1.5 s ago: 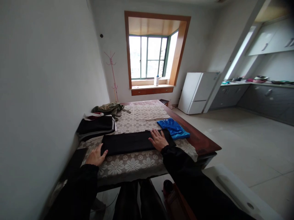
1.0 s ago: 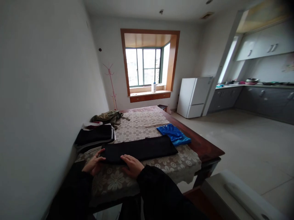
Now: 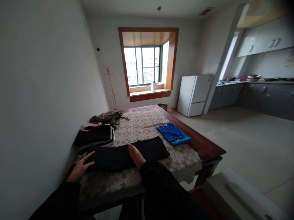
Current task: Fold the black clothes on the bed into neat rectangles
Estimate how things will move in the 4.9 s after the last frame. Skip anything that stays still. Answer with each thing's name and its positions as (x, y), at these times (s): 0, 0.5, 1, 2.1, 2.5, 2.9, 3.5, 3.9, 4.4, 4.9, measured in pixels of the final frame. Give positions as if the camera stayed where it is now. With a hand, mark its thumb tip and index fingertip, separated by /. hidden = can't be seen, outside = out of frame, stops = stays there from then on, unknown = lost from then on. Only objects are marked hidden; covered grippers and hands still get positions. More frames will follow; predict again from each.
plain black garment: (129, 155) (139, 145) (146, 147) (118, 154) (135, 148) (144, 150) (145, 150) (146, 150) (146, 150) (149, 149)
left hand: (94, 159)/(94, 151) (130, 140)/(126, 125) (131, 161)/(132, 149) unknown
right hand: (132, 144)/(127, 144) (144, 128)/(135, 134) (148, 136)/(147, 130) (105, 140)/(107, 129) (130, 133)/(130, 124) (152, 145)/(151, 138) (154, 145)/(154, 139) (157, 146)/(157, 140) (160, 147)/(158, 137) (161, 147)/(159, 135)

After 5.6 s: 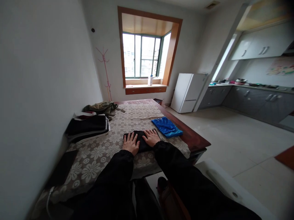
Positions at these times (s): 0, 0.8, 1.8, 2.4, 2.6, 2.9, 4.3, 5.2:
left hand: (138, 142)/(137, 135) (138, 141)/(137, 133) (135, 142)/(136, 135) (129, 137)/(124, 131) (128, 135)/(125, 133) (128, 135)/(126, 134) (129, 135)/(126, 131) (131, 134)/(132, 132)
right hand: (142, 137)/(142, 131) (139, 140)/(139, 134) (141, 139)/(140, 133) (141, 139)/(140, 133) (141, 139)/(140, 133) (141, 139)/(140, 132) (140, 139)/(140, 133) (150, 138)/(154, 127)

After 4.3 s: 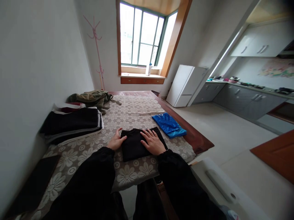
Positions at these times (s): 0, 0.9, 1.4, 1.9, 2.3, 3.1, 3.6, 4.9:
plain black garment: (139, 144) (140, 142) (141, 144) (156, 121) (171, 104) (171, 124) stops
left hand: (129, 136)/(123, 130) (132, 136)/(132, 133) (127, 132)/(127, 128) (127, 132)/(124, 127) (127, 132)/(126, 131) stops
right hand: (142, 141)/(140, 133) (153, 140)/(157, 127) (158, 143)/(156, 137) (163, 112)/(163, 109) (180, 104)/(181, 102) (179, 130)/(181, 131) (175, 123)/(180, 115) (86, 128)/(86, 122)

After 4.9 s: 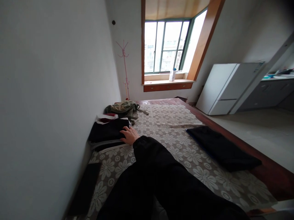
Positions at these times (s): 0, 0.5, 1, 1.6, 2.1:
black T-shirt with white trim and red print: (109, 131) (109, 131) (110, 131) (125, 149) (190, 195)
right hand: (120, 139)/(120, 133) (122, 139)/(119, 134) (123, 139)/(120, 134) (142, 135)/(136, 133) (221, 212)/(205, 193)

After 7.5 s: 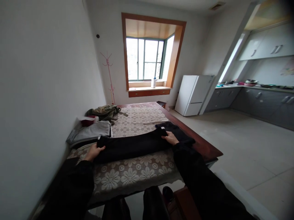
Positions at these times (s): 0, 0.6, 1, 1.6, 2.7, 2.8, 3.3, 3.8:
black T-shirt with white trim and red print: (132, 146) (131, 146) (130, 147) (130, 147) (130, 147) (130, 148) (132, 148) (133, 169)
left hand: (107, 145)/(105, 143) (101, 146)/(98, 141) (103, 141)/(103, 137) (106, 143)/(106, 140) (104, 145)/(106, 143) (103, 145)/(106, 143) (91, 164)/(93, 163) unknown
right hand: (161, 136)/(162, 136) (162, 137)/(163, 128) (154, 136)/(151, 131) (154, 138)/(151, 132) (156, 139)/(154, 138) (156, 139)/(154, 137) (170, 153)/(164, 151) (177, 181)/(171, 180)

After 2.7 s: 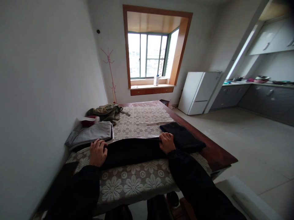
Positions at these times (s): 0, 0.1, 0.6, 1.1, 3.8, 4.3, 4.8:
black T-shirt with white trim and red print: (133, 151) (133, 151) (135, 153) (136, 175) (134, 178) (141, 187) (141, 187)
left hand: (105, 149)/(107, 147) (104, 149)/(107, 147) (90, 173)/(93, 172) unknown
right hand: (161, 142)/(159, 141) (161, 142)/(159, 141) (179, 161)/(172, 157) (188, 194)/(181, 192) (184, 148)/(184, 148) outside (185, 218)/(179, 214)

